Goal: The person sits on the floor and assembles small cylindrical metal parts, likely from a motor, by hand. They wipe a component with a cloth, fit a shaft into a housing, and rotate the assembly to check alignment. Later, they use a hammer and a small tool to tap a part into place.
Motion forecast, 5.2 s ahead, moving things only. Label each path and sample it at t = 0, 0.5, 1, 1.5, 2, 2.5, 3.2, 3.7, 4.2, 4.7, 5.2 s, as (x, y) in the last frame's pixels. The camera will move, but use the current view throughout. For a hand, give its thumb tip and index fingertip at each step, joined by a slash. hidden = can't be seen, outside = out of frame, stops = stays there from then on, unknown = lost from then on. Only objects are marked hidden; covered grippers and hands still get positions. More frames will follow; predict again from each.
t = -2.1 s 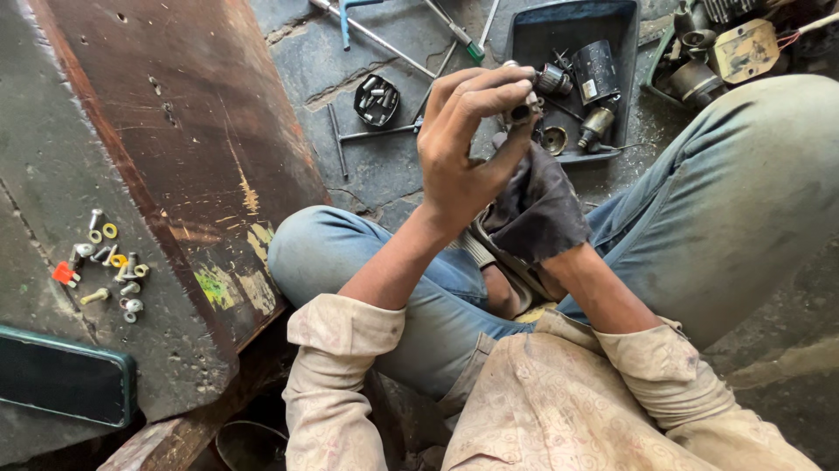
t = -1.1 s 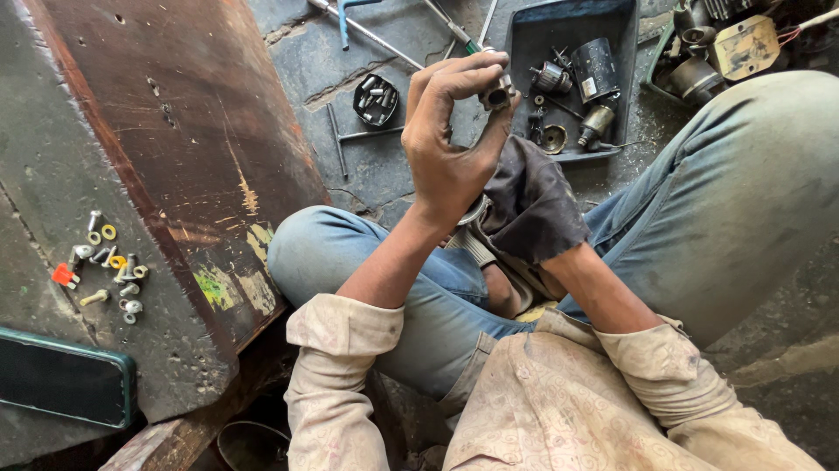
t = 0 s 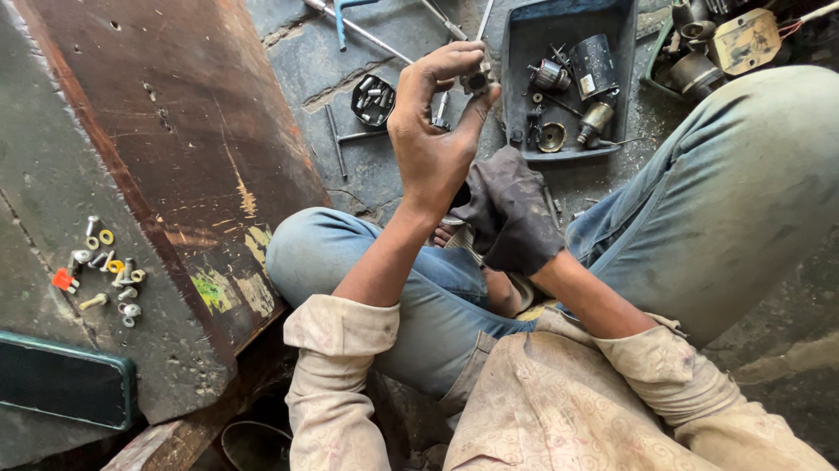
silver pinion gear sleeve: (478, 75) (505, 105) (526, 130) (534, 139) (538, 154) (547, 177) (590, 211) (558, 183) (537, 171) (535, 175) (524, 163)
dark cloth rag: (509, 209) (514, 230) (528, 237) (530, 243) (537, 242) (561, 243) (586, 248) (571, 236) (561, 238) (557, 240) (553, 240)
left hand: (492, 88)/(470, 60) (515, 121)/(494, 97) (524, 150)/(528, 139) (540, 157)/(533, 141) (546, 165)/(534, 154) (557, 185)/(542, 167) (581, 224)/(591, 196) (546, 181)/(558, 162) (522, 165)/(538, 154) (519, 165)/(530, 162) (508, 156)/(518, 146)
right hand: (476, 229)/(472, 190) (492, 243)/(491, 214) (505, 247)/(504, 229) (505, 248)/(511, 234) (519, 253)/(516, 232) (536, 234)/(547, 215) (557, 257)/(574, 211) (536, 238)/(559, 215) (532, 245)/(544, 211) (525, 246)/(536, 211) (521, 246)/(535, 211)

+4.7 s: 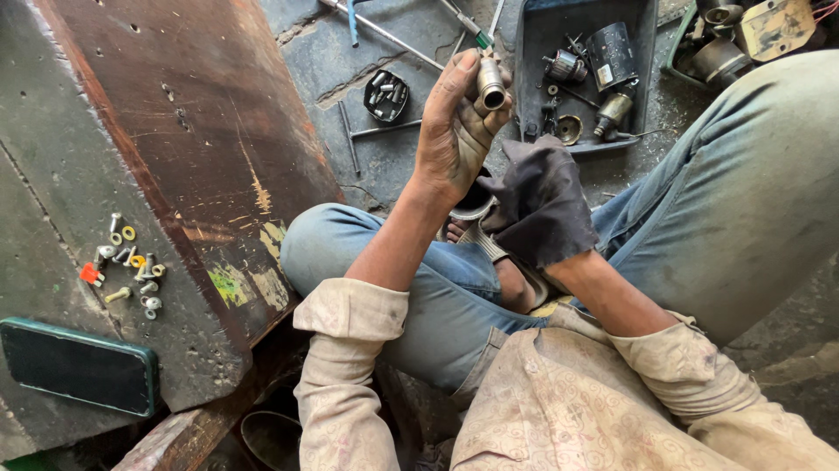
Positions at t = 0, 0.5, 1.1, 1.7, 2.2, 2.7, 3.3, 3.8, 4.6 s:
silver pinion gear sleeve: (490, 80) (469, 57) (475, 55) (580, 121) (591, 112) (649, 121) (573, 147) (551, 172) (538, 222)
dark cloth rag: (540, 203) (532, 201) (607, 128) (591, 140) stops
steel shaft with black round housing: (392, 50) (392, 50) (392, 50) (392, 50) (503, 43) (614, 186) (477, 197) (483, 209) (534, 216)
left hand: (461, 61)/(482, 59) (438, 41)/(459, 27) (464, 46)/(474, 43) (444, 45)/(412, 22) (483, 77)/(484, 49) (470, 113)/(495, 133) (490, 134)/(513, 140) (496, 133)/(529, 161) (505, 161)/(533, 184)
right hand: (486, 208)/(503, 154) (479, 208)/(499, 151) (556, 147)/(538, 142) (612, 125)/(600, 114) (620, 115)/(622, 86) (677, 135)/(691, 101) (584, 150)/(586, 123) (564, 196)/(581, 144) (524, 240)/(541, 198)

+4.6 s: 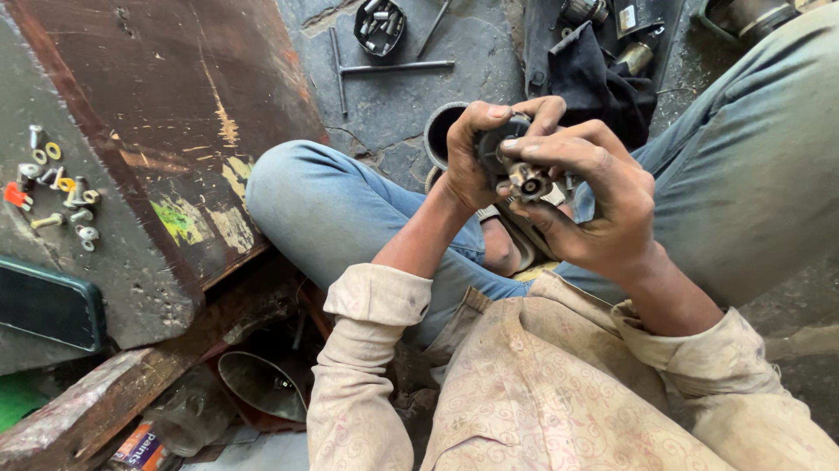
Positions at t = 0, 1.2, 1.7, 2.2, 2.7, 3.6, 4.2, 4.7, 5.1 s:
silver pinion gear sleeve: (527, 177) (535, 186) (527, 170) (534, 157) (544, 136) (560, 142) (577, 145) (589, 139) (565, 141)
steel shaft with black round housing: (506, 148) (510, 147) (510, 144) (510, 138) (509, 131) (508, 131) (503, 132) (492, 119) (506, 132)
left hand: (498, 104)/(528, 135) (504, 103)/(525, 144) (500, 99)/(527, 135) (500, 93)/(530, 129) (499, 85)/(530, 118) (502, 90)/(534, 116) (491, 91)/(524, 117) (472, 78)/(506, 104) (491, 90)/(526, 118)
right hand: (510, 196)/(533, 148) (509, 217)/(562, 172) (509, 199)/(553, 157) (521, 185)/(566, 140) (542, 160)/(573, 145) (549, 165)/(595, 153) (571, 173)/(629, 161) (590, 158)/(650, 120) (558, 153)/(607, 119)

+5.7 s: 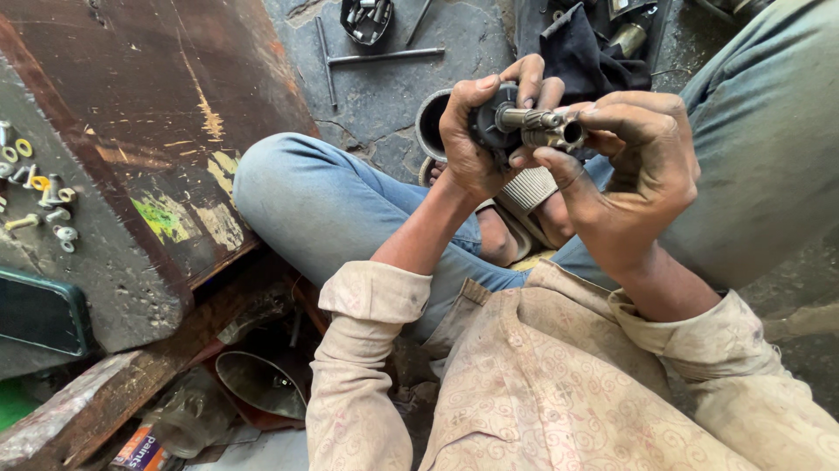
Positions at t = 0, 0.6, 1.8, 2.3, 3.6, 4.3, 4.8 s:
silver pinion gear sleeve: (553, 133) (557, 133) (560, 122) (559, 142) (558, 156) (550, 175) (570, 173)
steel shaft with black round housing: (501, 118) (504, 120) (504, 116) (505, 125) (506, 128) (509, 134) (500, 115)
left hand: (483, 75)/(520, 104) (486, 78)/(522, 104) (484, 75)/(521, 102) (487, 82)/(527, 114) (490, 83)/(526, 118) (495, 90)/(529, 128) (482, 76)/(514, 102)
right hand: (541, 149)/(590, 114) (543, 147)/(595, 111) (551, 132)/(600, 101) (540, 163)/(603, 121) (528, 177)/(613, 141) (519, 193)/(606, 174) (530, 194)/(632, 185)

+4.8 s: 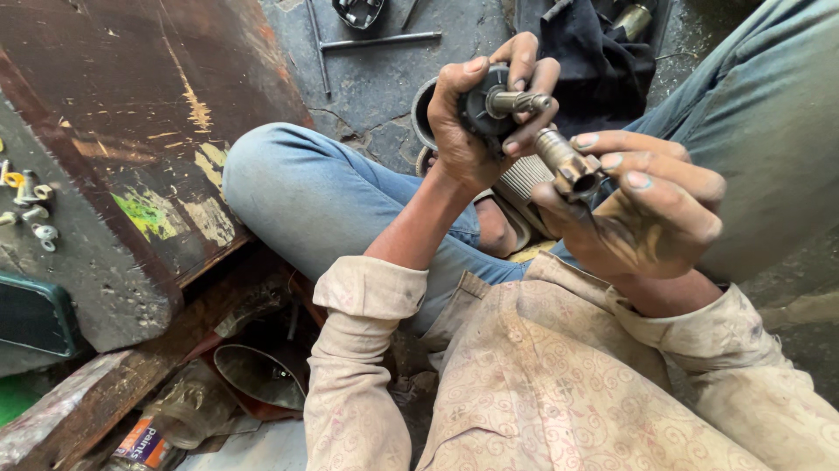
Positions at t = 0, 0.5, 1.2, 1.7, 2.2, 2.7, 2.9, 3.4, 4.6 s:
silver pinion gear sleeve: (569, 164) (595, 174) (592, 153) (631, 94) (604, 74) (566, 81) (563, 82) (565, 80) (581, 83)
left hand: (475, 60)/(509, 88) (476, 61)/(515, 85) (486, 64)/(522, 88) (494, 64)/(524, 85) (493, 64)/(521, 74) (503, 62)/(526, 64) (503, 61)/(523, 68) (499, 63)/(519, 73) (499, 62)/(514, 71)
right hand: (527, 186)/(635, 177) (560, 181)/(691, 205) (555, 187)/(693, 191) (638, 112)/(724, 65) (614, 84)/(650, 44) (585, 88)/(608, 46) (583, 88)/(606, 43) (584, 88)/(604, 48) (602, 80)/(621, 50)

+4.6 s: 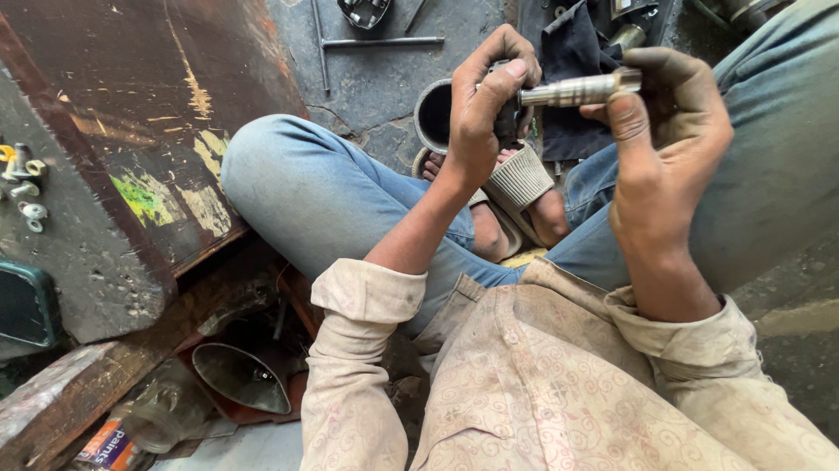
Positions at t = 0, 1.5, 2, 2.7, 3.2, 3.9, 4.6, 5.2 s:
silver pinion gear sleeve: (593, 89) (584, 95) (594, 94) (587, 96) (597, 98) (577, 99) (576, 102) (568, 102)
right hand: (614, 87)/(632, 60) (604, 92)/(620, 68) (619, 91)/(628, 70) (608, 95)/(621, 71) (625, 96)/(631, 76) (587, 107)/(612, 83) (580, 106)/(608, 80) (576, 124)/(595, 106)

